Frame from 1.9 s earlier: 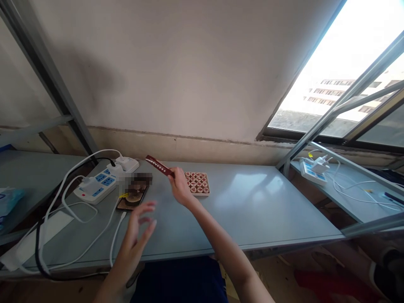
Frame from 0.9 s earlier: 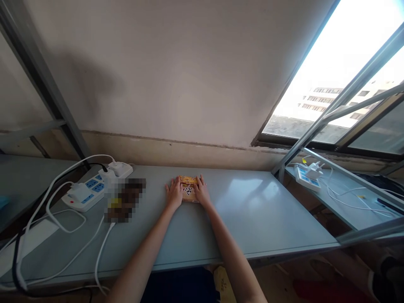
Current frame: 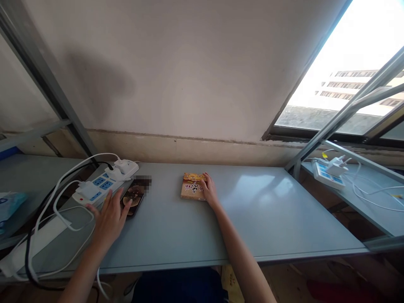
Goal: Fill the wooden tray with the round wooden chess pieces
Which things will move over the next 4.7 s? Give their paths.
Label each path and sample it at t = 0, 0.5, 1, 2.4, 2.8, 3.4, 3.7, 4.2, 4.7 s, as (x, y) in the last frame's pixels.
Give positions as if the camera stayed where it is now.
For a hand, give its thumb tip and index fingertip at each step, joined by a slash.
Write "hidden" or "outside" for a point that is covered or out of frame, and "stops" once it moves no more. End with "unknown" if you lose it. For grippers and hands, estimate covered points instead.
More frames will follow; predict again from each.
square box lid: (193, 187) (193, 187) (193, 187) (165, 159) (165, 171) stops
round wooden chess piece: hidden hidden hidden hidden hidden hidden hidden (205, 186) (214, 182)
left hand: (129, 202)/(124, 188) (140, 199)/(140, 185) (142, 196)/(142, 186) (178, 178)/(177, 163) (176, 180)/(181, 173) (183, 178)/(186, 175) (182, 183)/(187, 181) stops
right hand: (203, 179)/(202, 174) (202, 180)/(201, 175) (201, 181)/(201, 175) (214, 179)/(215, 165) (211, 179)/(209, 175) (207, 181)/(204, 179) (204, 186)/(202, 183) (204, 186)/(205, 185) (214, 181)/(214, 178)

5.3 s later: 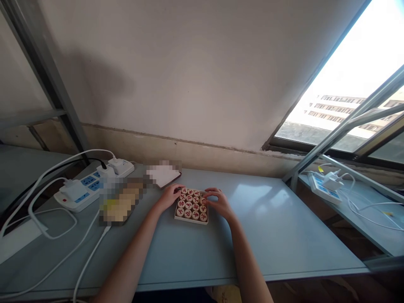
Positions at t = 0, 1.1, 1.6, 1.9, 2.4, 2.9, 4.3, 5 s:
round wooden chess piece: (204, 200) hidden hidden (213, 195) stops
round wooden chess piece: hidden (204, 208) (213, 201) (213, 200) (213, 198) hidden hidden hidden
round wooden chess piece: hidden hidden hidden hidden hidden (204, 217) (214, 201) (215, 207)
left hand: (181, 190)/(186, 187) (182, 190)/(186, 187) (163, 202)/(169, 190) (111, 233)/(106, 208) (112, 226)/(109, 204) (112, 237)/(118, 220) (152, 214)/(149, 208) (128, 218)/(106, 200)
right hand: (203, 201)/(204, 198) (202, 211)/(202, 205) (213, 201)/(214, 200) (213, 198)/(219, 202) (212, 197)/(211, 201) (202, 218)/(201, 214) (207, 195)/(206, 194) (211, 194)/(208, 190)

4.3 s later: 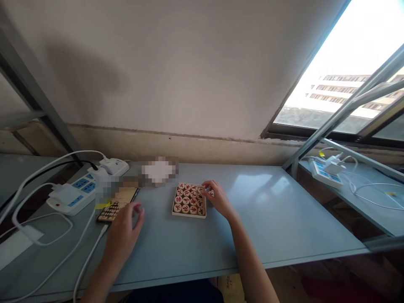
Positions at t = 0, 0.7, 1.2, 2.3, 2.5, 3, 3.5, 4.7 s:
left hand: (146, 214)/(144, 208) (124, 219)/(98, 202) (99, 236)/(88, 223) (79, 238)/(72, 227) (79, 237)/(71, 227) (78, 239)/(69, 228) (75, 240)/(69, 228) (80, 240)/(81, 229)
right hand: (203, 190)/(202, 188) (207, 187)/(204, 184) (128, 235)/(122, 231) (120, 228)/(117, 229) (127, 223)/(124, 228) (127, 221)/(125, 225) (121, 231)/(119, 229) (123, 226)/(120, 227)

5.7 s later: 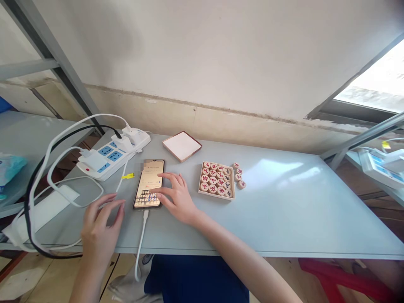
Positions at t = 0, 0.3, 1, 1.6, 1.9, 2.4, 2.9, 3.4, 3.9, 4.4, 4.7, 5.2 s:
left hand: (122, 206)/(125, 201) (125, 206)/(125, 205) (121, 211)/(120, 209) (122, 208)/(124, 201) (122, 208)/(125, 202) (122, 209)/(128, 203) stops
right hand: (157, 194)/(150, 193) (152, 201)/(148, 197) (156, 194)/(154, 195) (156, 195)/(152, 197) (155, 196)/(151, 200) (162, 188)/(155, 191) (152, 201)/(147, 202) (154, 199)/(149, 200) (144, 216)/(139, 204) (152, 199)/(148, 200) (163, 190)/(154, 200) (154, 197)/(149, 194)

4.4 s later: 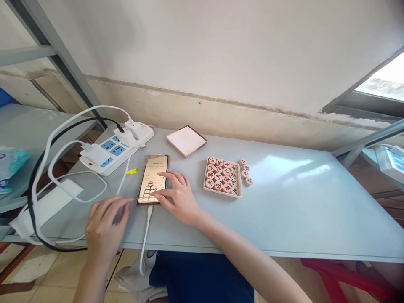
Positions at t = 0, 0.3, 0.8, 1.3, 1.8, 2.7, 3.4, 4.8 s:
right hand: (156, 196)/(152, 196) (167, 187)/(158, 197) (159, 193)/(153, 190) (162, 189)/(154, 193) (159, 193)/(151, 195) (160, 191)/(154, 191) (159, 193)/(155, 195) (167, 183)/(159, 180)

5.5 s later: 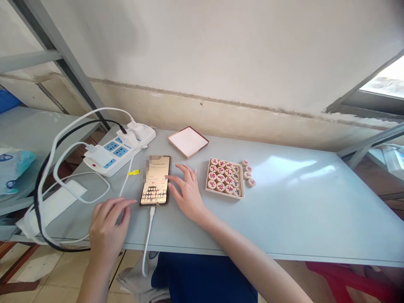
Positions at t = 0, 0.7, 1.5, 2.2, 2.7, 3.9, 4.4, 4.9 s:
round wooden chess piece: hidden hidden hidden (230, 166) (255, 164) (253, 162) (253, 162) hidden
round wooden chess piece: hidden hidden hidden hidden hidden hidden (231, 179) (246, 175)
left hand: (128, 206)/(135, 201) (129, 205)/(134, 198) (162, 197)/(139, 177) (209, 163)/(209, 160) (212, 159)/(213, 155) (212, 161)/(214, 160) stops
right hand: (170, 184)/(165, 177) (171, 184)/(167, 174) (232, 167)/(221, 163) (234, 168)/(229, 162) (256, 164)/(253, 159) (261, 174)/(262, 172) (239, 181)/(232, 176) (247, 180)/(245, 174)

